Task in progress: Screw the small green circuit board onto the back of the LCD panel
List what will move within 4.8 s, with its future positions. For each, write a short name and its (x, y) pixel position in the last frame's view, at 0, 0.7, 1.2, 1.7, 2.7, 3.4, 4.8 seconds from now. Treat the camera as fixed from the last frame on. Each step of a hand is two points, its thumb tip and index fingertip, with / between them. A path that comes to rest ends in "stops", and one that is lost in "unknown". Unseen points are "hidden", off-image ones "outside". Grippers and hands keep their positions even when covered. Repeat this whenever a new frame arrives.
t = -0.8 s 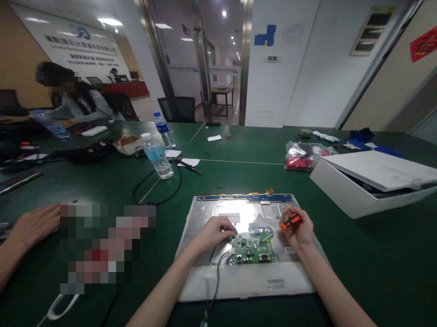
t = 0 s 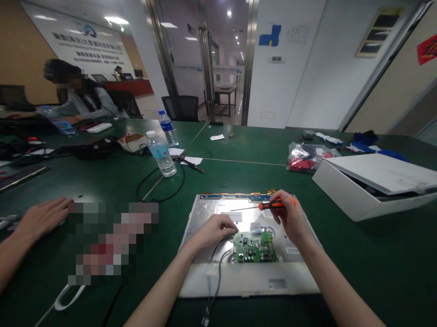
orange and black screwdriver: (265, 206) (262, 204) (256, 210) (256, 211) (251, 212) (245, 210) (243, 213)
right hand: (279, 193)/(274, 203) (258, 197)/(263, 202) (246, 209)/(253, 213) (245, 210)/(254, 213) (239, 218)/(249, 217) (237, 215)/(241, 207) (244, 218)/(238, 208)

